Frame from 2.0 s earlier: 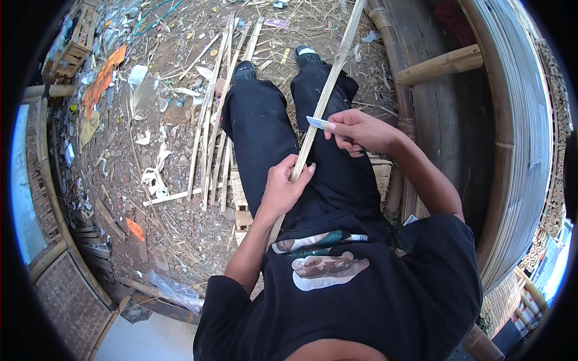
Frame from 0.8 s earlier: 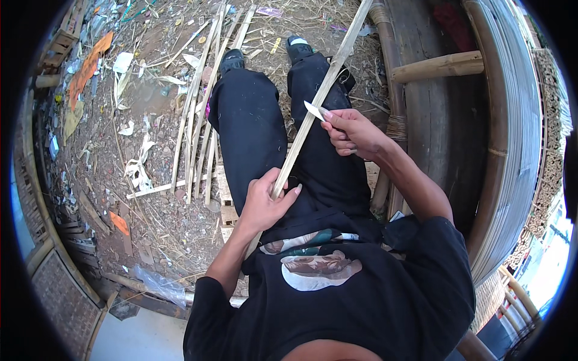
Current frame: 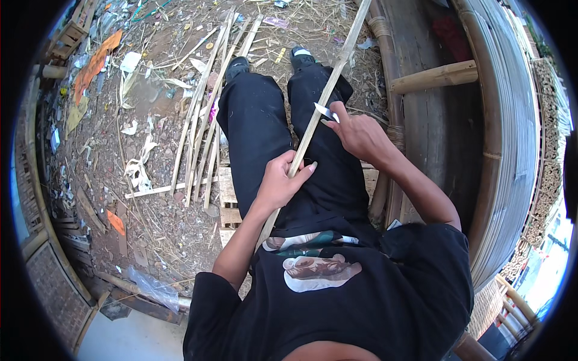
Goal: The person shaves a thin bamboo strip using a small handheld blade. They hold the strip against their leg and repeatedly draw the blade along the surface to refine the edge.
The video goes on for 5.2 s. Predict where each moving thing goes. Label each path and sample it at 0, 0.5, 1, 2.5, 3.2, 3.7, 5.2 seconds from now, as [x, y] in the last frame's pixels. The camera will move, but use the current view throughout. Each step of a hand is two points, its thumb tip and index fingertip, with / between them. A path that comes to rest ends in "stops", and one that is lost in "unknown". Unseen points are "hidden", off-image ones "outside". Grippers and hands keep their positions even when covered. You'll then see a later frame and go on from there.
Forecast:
long thin bamboo strip: [317, 115] [318, 111] [317, 114] [311, 120] [314, 116] [312, 119] [300, 134]
small metal blade: [327, 112] [330, 119] [325, 124] [321, 126] [326, 124] [323, 126] [322, 122]
left hand: [313, 165]/[301, 170] [314, 164]/[301, 170] [313, 164]/[301, 170] [304, 149]/[296, 161] [308, 147]/[300, 159] [302, 152]/[293, 165] [282, 191]/[276, 202]
right hand: [332, 121]/[338, 114] [331, 131]/[312, 110] [332, 132]/[312, 119] [332, 131]/[303, 124] [338, 128]/[310, 118] [334, 131]/[304, 124] [331, 126]/[302, 116]

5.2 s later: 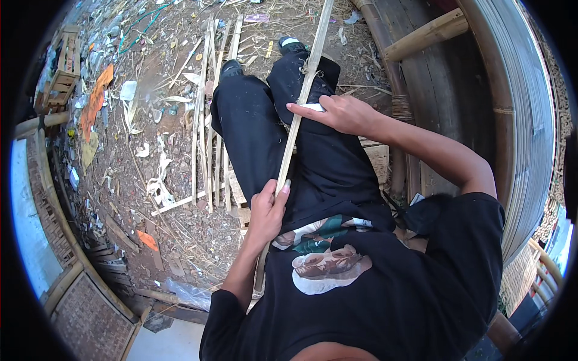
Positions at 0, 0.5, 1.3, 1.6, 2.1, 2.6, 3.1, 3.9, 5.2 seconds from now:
long thin bamboo strip: [295, 125] [291, 128] [295, 120] [295, 119] [296, 120] [294, 125] [294, 127] [288, 118] [278, 120]
small metal blade: [313, 107] [311, 106] [310, 101] [312, 97] [311, 96] [307, 100] [306, 102] [311, 103] [286, 102]
right hand: [325, 110]/[291, 107] [325, 106]/[288, 104] [327, 104]/[289, 96] [325, 100]/[291, 91] [323, 97]/[287, 92] [319, 99]/[285, 97] [319, 98]/[282, 99] [324, 101]/[325, 101] [300, 92]/[303, 109]

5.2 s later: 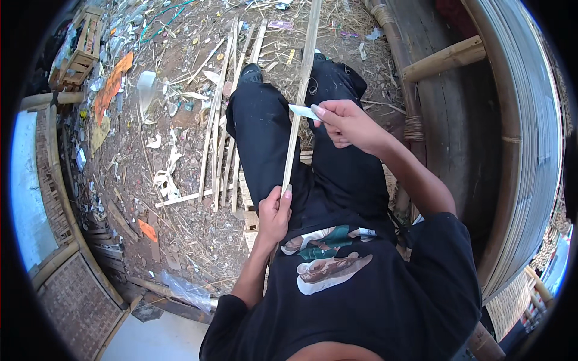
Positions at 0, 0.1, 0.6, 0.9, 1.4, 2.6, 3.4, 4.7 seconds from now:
long thin bamboo strip: [294, 128] [293, 130] [295, 127] [299, 127] [296, 131] [297, 127] [311, 126] [330, 115]
small metal blade: [305, 112] [299, 112] [357, 33] [311, 104] [300, 118] [294, 136] [334, 113] [338, 104]
left hand: [287, 188]/[288, 200] [289, 189]/[289, 201] [289, 189]/[290, 201] [290, 187]/[290, 199] [289, 187]/[291, 197] [290, 187]/[290, 193] [303, 182]/[299, 190] [328, 141]/[319, 152]
right hand: [320, 103]/[321, 121] [311, 106]/[314, 122] [362, 41]/[358, 57] [326, 99]/[329, 113] [315, 118]/[321, 136] [311, 113]/[312, 131] [347, 103]/[353, 110] [358, 114]/[348, 98]

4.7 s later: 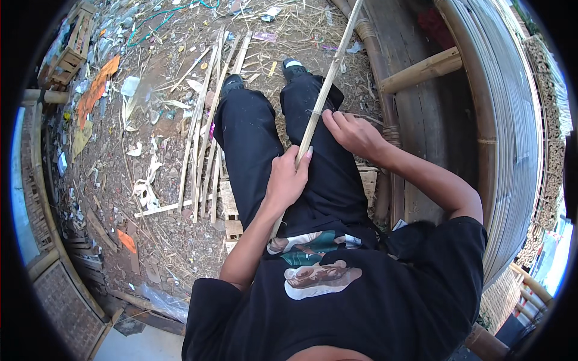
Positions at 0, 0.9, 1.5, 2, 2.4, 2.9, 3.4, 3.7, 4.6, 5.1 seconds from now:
long thin bamboo strip: [312, 125] [301, 139] [303, 135] [300, 136] [297, 136] [296, 137] [296, 137] [297, 135] stops
small metal blade: [320, 114] [313, 101] [303, 126] [303, 129] [303, 126] [301, 127] [299, 131] [300, 125] [300, 111] [300, 123]
left hand: [309, 149]/[300, 160] [298, 170]/[292, 169] [297, 123]/[303, 131] [296, 122]/[299, 135] [297, 116]/[298, 131] [294, 118]/[295, 133] [293, 124]/[297, 135] [294, 117]/[296, 132] [297, 107]/[297, 124] [291, 111]/[296, 129]
right hand: [339, 124]/[329, 109] [330, 121]/[324, 101] [323, 134]/[309, 121] [319, 138]/[311, 125] [320, 142]/[315, 125] [320, 142]/[316, 127] [319, 145]/[313, 132] [318, 141]/[314, 127] [322, 129]/[320, 115] [321, 136]/[314, 119]

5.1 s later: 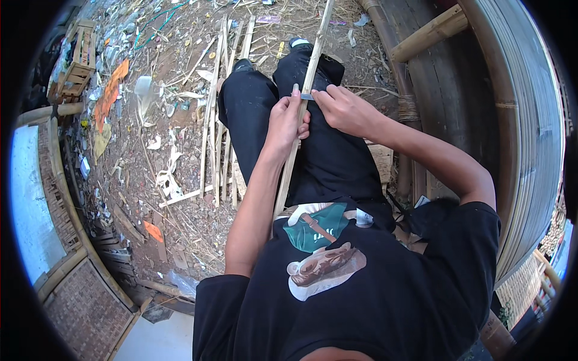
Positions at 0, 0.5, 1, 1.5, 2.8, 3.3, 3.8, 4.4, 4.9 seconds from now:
long thin bamboo strip: [303, 106] [300, 102] [300, 100] [301, 99] [301, 100] [296, 102] [295, 100] [293, 96] [298, 99]
small metal blade: [306, 97] [303, 89] [301, 91] [303, 89] [306, 90] [301, 90] [301, 84] [301, 83] [300, 106]
left hand: [295, 86]/[303, 103] [292, 80]/[305, 100] [293, 88]/[302, 101] [296, 86]/[301, 101] [295, 85]/[302, 100] [292, 84]/[296, 103] [291, 80]/[296, 99] [289, 72]/[300, 96] [290, 104]/[303, 113]
right hand: [330, 108]/[320, 91] [326, 105]/[326, 96] [324, 103]/[315, 86] [324, 103]/[316, 86] [317, 91]/[320, 97] [314, 89]/[316, 96] [311, 82]/[314, 91] [311, 82]/[315, 91] [311, 99]/[318, 107]

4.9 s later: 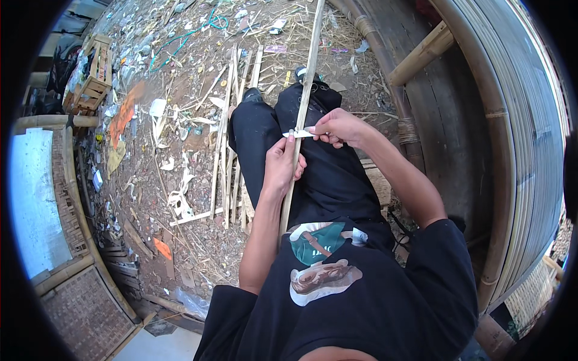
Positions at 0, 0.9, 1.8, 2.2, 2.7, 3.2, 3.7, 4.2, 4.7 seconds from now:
small metal blade: [301, 134] [305, 137] [305, 128] [308, 126] [306, 125] [306, 123] [304, 112] [313, 99] [329, 105]
left hand: [291, 132]/[303, 140] [294, 137]/[309, 139] [295, 127]/[308, 141] [294, 126]/[306, 145] [290, 120]/[308, 138] [294, 120]/[308, 138] [289, 118]/[305, 141] [304, 132]/[311, 148] [294, 146]/[297, 159]
right hand: [310, 127]/[317, 135] [313, 128]/[322, 136] [314, 123]/[322, 132] [315, 118]/[323, 129] [313, 118]/[319, 127] [313, 116]/[320, 126] [314, 104]/[321, 116] [331, 94]/[331, 104] [334, 102]/[330, 108]

